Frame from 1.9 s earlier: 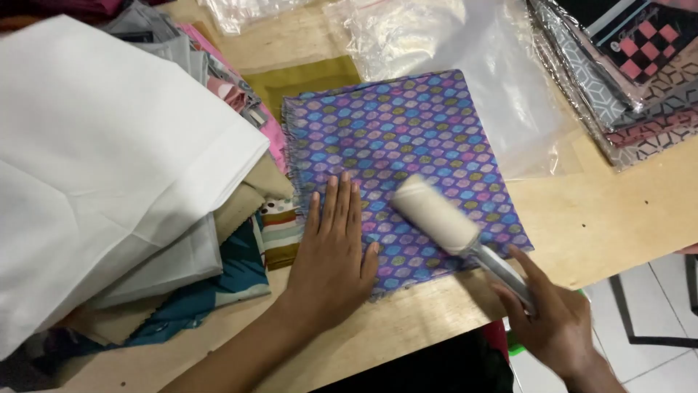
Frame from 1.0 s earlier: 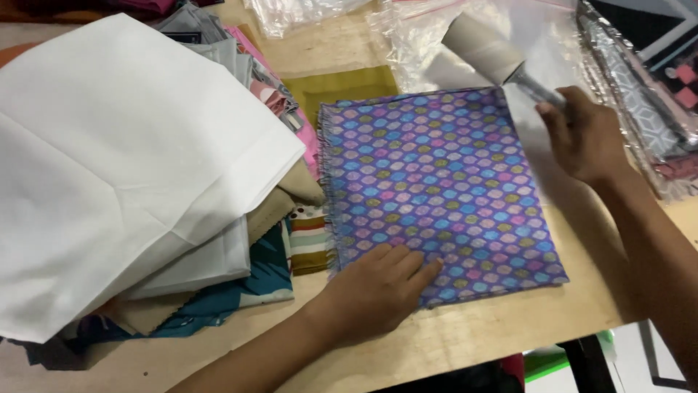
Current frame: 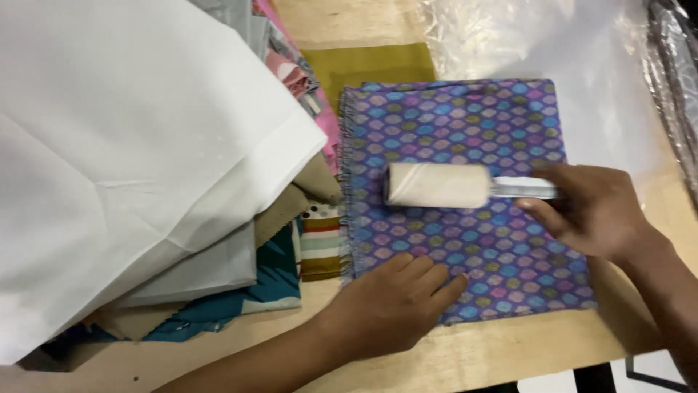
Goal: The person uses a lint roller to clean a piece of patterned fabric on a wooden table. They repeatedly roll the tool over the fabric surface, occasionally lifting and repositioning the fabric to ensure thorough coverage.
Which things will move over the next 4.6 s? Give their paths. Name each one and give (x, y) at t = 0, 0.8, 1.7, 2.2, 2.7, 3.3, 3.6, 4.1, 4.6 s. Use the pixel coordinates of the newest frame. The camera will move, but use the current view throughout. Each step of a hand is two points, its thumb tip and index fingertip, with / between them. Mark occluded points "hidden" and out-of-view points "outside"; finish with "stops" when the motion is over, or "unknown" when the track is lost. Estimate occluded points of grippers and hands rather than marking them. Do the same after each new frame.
lint roller: (469, 187) (614, 34) (637, 96) stops
purple patterned fabric: (464, 213) (480, 197) (493, 237) (469, 213) (469, 208) (503, 238) (497, 260) (487, 266) (493, 282)
left hand: (443, 303)/(463, 282) (463, 321)/(476, 289) (421, 182)/(438, 153) (391, 110)/(393, 85) (400, 113)/(382, 95) (437, 161)/(426, 150) (418, 310)/(435, 300) (440, 373)/(431, 318) (439, 307)/(428, 219)
right hand: (523, 205)/(529, 176) (609, 79)/(618, 90) (584, 100)/(597, 86) (542, 104)/(537, 72) (537, 110)/(543, 89) (624, 154)/(634, 139) (615, 286)/(623, 274) (613, 331)/(603, 292) (591, 119)/(645, 80)

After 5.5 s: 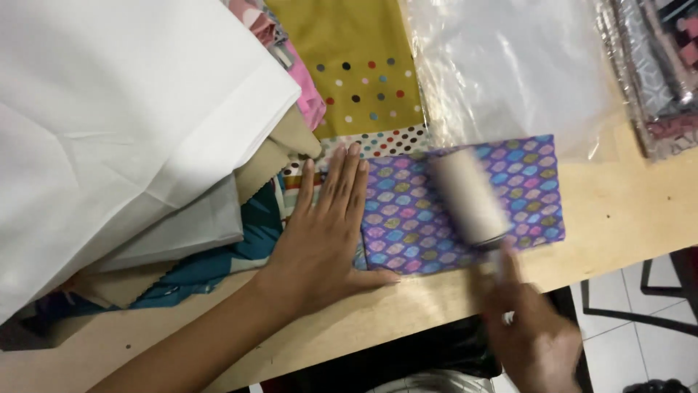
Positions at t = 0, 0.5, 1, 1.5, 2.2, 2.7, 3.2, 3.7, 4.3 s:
lint roller: (483, 224) (525, 209) (508, 224) (521, 220) (536, 227) (608, 198) (624, 214) (602, 195) (594, 165)
purple patterned fabric: (442, 205) (447, 207) (448, 204) (457, 205) (449, 205) stops
left hand: (404, 284)/(366, 164) (404, 276)/(367, 161) (410, 279)/(370, 162) (407, 229)/(370, 144) (413, 272)/(391, 166) stops
right hand: (483, 275)/(497, 282) (510, 254)/(534, 229) (523, 287)/(515, 297) (518, 293)/(502, 280) (531, 307)/(529, 253) (586, 255)/(615, 235) (600, 268)/(623, 249) (579, 251)/(609, 228) (577, 220)/(603, 193)

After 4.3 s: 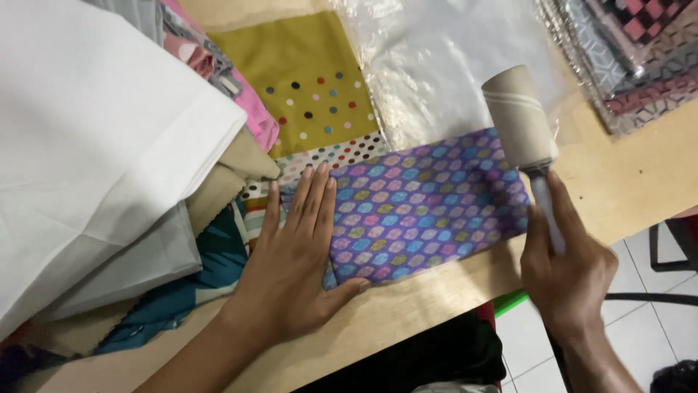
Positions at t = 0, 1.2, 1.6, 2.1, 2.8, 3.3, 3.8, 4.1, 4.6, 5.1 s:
lint roller: (531, 153) (461, 229) (576, 175) (561, 179) (500, 205) (511, 193) (485, 191) (546, 152) (442, 194) (440, 230)
purple patterned fabric: (406, 207) (434, 217) (421, 212) (433, 209) (418, 201) (412, 204) (424, 212) stops
left hand: (376, 280)/(335, 180) (422, 226)/(383, 178) (405, 228)/(368, 177) (394, 224)/(369, 155) (401, 238)/(364, 152) (404, 235)/(363, 151) (406, 239)/(355, 153) (369, 217)/(347, 150) (350, 209)/(326, 149) (342, 207)/(324, 149)
right hand: (537, 208)/(557, 178) (473, 273)/(480, 242) (565, 219)/(589, 193) (564, 222)/(588, 209) (517, 239)/(541, 256) (523, 246)/(536, 240) (504, 237)/(513, 203) (549, 212)/(580, 171) (468, 246)/(477, 208) (467, 284)/(483, 237)

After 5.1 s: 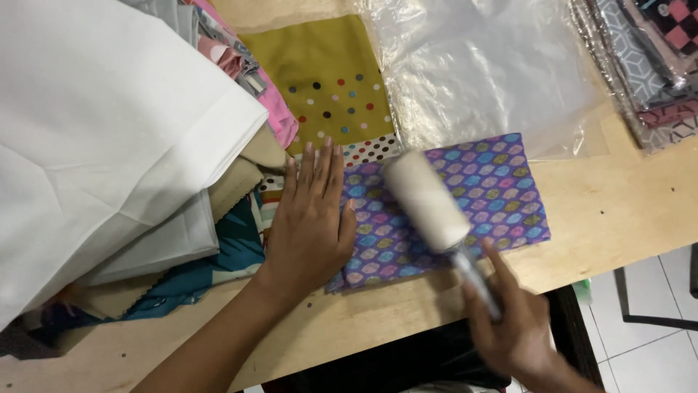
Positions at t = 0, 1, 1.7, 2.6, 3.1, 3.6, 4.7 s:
lint roller: (447, 233) (525, 238) (447, 19) (382, 39) (382, 39) (382, 39) (363, 29)
purple patterned fabric: (431, 213) (424, 207) (428, 218) (433, 213) (428, 213) (472, 174) (400, 157)
left hand: (354, 204)/(340, 148) (373, 227)/(365, 174) (347, 202)/(343, 157) (353, 182)/(347, 167) (352, 197)/(333, 197) (357, 190)/(333, 215) (344, 200)/(338, 148)
right hand: (472, 288)/(492, 243) (531, 292)/(530, 329) (480, 51)/(485, 28) (504, 148)/(494, 135) (509, 163)/(498, 144) (601, 132)/(581, 120) (384, 40)/(390, 24)

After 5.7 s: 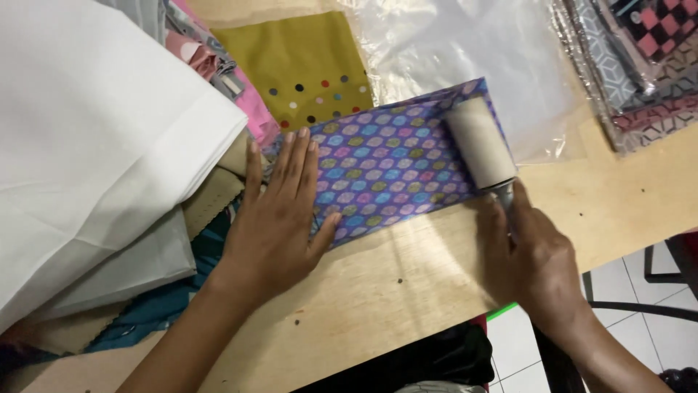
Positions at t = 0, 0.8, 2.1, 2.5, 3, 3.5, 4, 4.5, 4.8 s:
lint roller: (493, 172) (533, 127) (454, 166) (418, 187) (415, 182) (467, 153) (466, 133) (416, 174) (443, 154)
left hand: (344, 213)/(316, 144) (356, 225)/(319, 144) (353, 227)/(317, 146) stops
right hand: (491, 216)/(514, 181) (519, 160)/(524, 157) (459, 207)/(476, 165) (439, 232)/(444, 197) (447, 228)/(454, 196) (486, 222)/(473, 193) (478, 202)/(481, 172) (454, 230)/(447, 208) (492, 195)/(479, 179)

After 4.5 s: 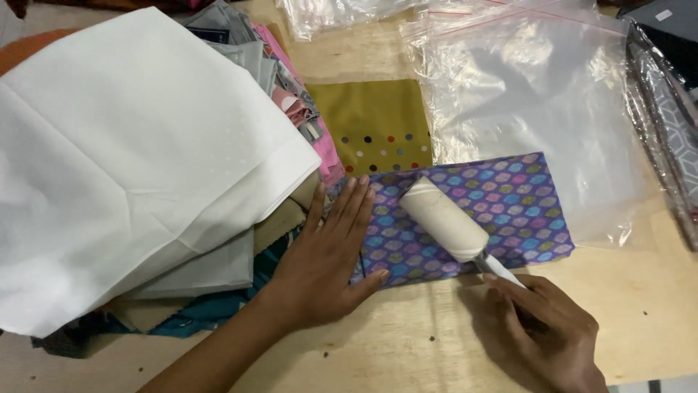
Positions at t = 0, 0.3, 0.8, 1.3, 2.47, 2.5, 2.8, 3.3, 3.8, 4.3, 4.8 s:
lint roller: (467, 240) (496, 226) (494, 231) (456, 249) (506, 224) (509, 223) (531, 218) (554, 219) (564, 218) (608, 224) (489, 231)
right hand: (497, 300)/(492, 277) (541, 274)/(530, 254) (529, 285)/(543, 269) (486, 331)/(480, 303) (525, 312)/(501, 297) (524, 311)/(502, 296) (535, 292)/(517, 284) (560, 284)/(544, 277) (571, 282)/(551, 275) (589, 285)/(569, 278) (503, 307)/(504, 257)

